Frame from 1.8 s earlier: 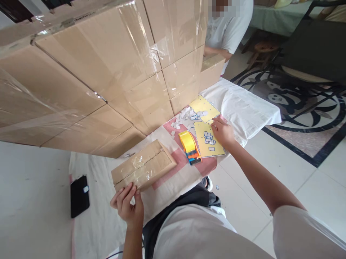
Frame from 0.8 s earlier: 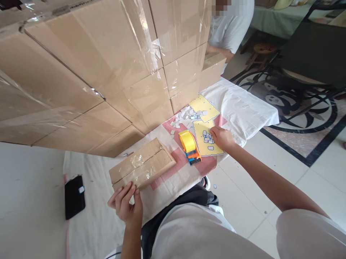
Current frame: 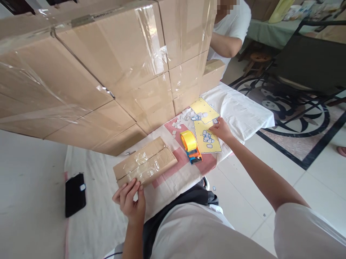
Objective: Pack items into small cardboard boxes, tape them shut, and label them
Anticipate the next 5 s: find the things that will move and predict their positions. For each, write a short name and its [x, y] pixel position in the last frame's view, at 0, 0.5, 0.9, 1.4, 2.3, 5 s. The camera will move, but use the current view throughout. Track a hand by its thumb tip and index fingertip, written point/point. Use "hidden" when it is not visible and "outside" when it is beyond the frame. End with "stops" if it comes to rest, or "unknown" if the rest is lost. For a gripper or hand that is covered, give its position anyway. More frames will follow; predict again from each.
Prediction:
small cardboard box: [145, 163] [145, 163] [146, 164] [146, 165] [147, 171] [227, 89]
small white label sticker: [215, 121] [215, 119] [212, 123] [207, 128] [190, 155] hidden
left hand: [141, 184]/[139, 183] [140, 184]/[139, 183] [140, 185]/[139, 184] [141, 185]/[139, 183] [126, 195]/[130, 190] [83, 188]/[87, 186]
right hand: [209, 129]/[213, 121] [210, 131]/[211, 123] [213, 130]/[206, 121] [208, 134]/[205, 128] [194, 156]/[192, 159] [195, 105]/[204, 82]

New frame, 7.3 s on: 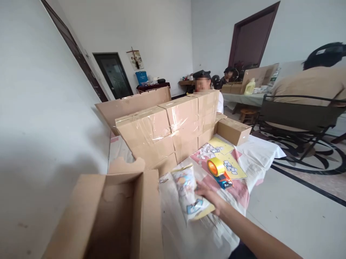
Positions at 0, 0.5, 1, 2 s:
small cardboard box: hidden hidden [201, 207] [203, 197]
colorful printed pouch: [189, 191] [222, 153] [197, 171] [196, 194]
right hand: [192, 193]/[187, 178] [223, 150]/[217, 151] [211, 172]/[202, 167] [220, 176]/[212, 174]

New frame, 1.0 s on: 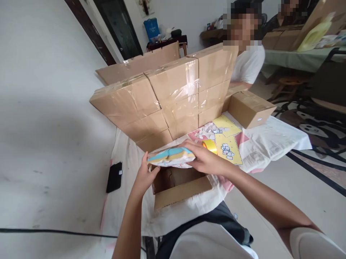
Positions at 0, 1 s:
colorful printed pouch: [171, 156] [176, 172]
left hand: [158, 162]/[149, 150] [156, 165]/[157, 164]
right hand: [187, 159]/[177, 153] [203, 162]/[195, 158]

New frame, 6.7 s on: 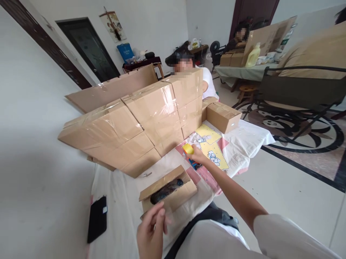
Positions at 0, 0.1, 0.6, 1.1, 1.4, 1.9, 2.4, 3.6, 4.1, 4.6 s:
small cardboard box: [168, 193] [168, 193] [168, 193] [166, 200] [152, 217] [169, 202] [172, 210] [152, 213] [153, 211] [164, 212]
strip of clear tape: [170, 216] [174, 211] [186, 217] [171, 197] [162, 189] [162, 188] [167, 194] [159, 191] [158, 190] [162, 190]
left hand: [162, 209]/[162, 205] [169, 203]/[169, 201] [181, 208]/[179, 203] [156, 198]/[159, 183] [171, 206]/[162, 188] [172, 207]/[155, 187] [173, 206]/[152, 188] [170, 206]/[155, 188] [169, 209]/[168, 197] [169, 211]/[169, 196]
right hand: [187, 155]/[190, 147] [188, 153]/[194, 142] [178, 207]/[180, 209] [185, 202]/[186, 202] [172, 194]/[175, 196] [162, 181]/[163, 184] [162, 188]/[164, 192] [162, 185]/[164, 188] [164, 177]/[165, 166] [169, 172]/[166, 167]

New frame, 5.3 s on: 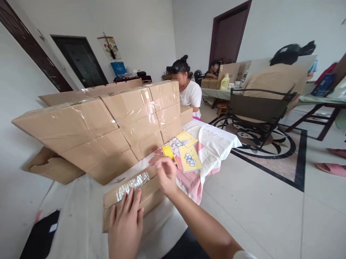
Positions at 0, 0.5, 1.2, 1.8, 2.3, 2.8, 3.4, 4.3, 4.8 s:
small cardboard box: [134, 196] [137, 195] [140, 197] [126, 197] [123, 194] [128, 196] [130, 194] [134, 202] [212, 128]
small white label sticker: hidden hidden [193, 157] [161, 175] [146, 178] [149, 188] [152, 187] hidden hidden
strip of clear tape: [132, 185] [134, 184] [134, 189] [112, 188] [114, 190] [115, 194] [118, 189] [132, 191] hidden
left hand: [137, 207]/[139, 191] [140, 206]/[139, 189] [143, 206]/[139, 190] [120, 218]/[104, 205] [123, 216]/[111, 202] [121, 220]/[110, 204] [123, 219]/[114, 203] unknown
right hand: [156, 164]/[154, 164] [189, 159]/[189, 149] [194, 155]/[196, 154] [160, 170]/[158, 168] [147, 177]/[144, 180] [148, 205]/[144, 184] [153, 206]/[150, 185] [165, 217]/[161, 170] [214, 135]/[229, 125]

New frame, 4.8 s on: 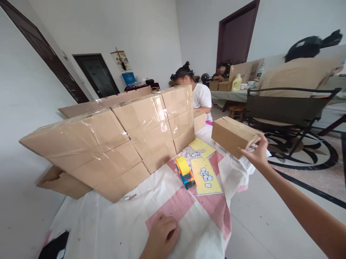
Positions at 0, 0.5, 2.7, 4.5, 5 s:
small cardboard box: [235, 137] [207, 125] hidden [124, 206] [124, 206]
small cardboard box: [64, 183] [64, 183] [43, 183] [129, 257] outside
small bottle with white label: hidden hidden hidden [134, 252] [126, 255]
left hand: [174, 225]/[171, 237] [161, 218]/[159, 226] [34, 204]/[44, 198] outside outside
right hand: [238, 145]/[257, 133] [207, 125]/[220, 116] [80, 183]/[87, 182] [136, 225]/[139, 219] [122, 247]/[132, 232]

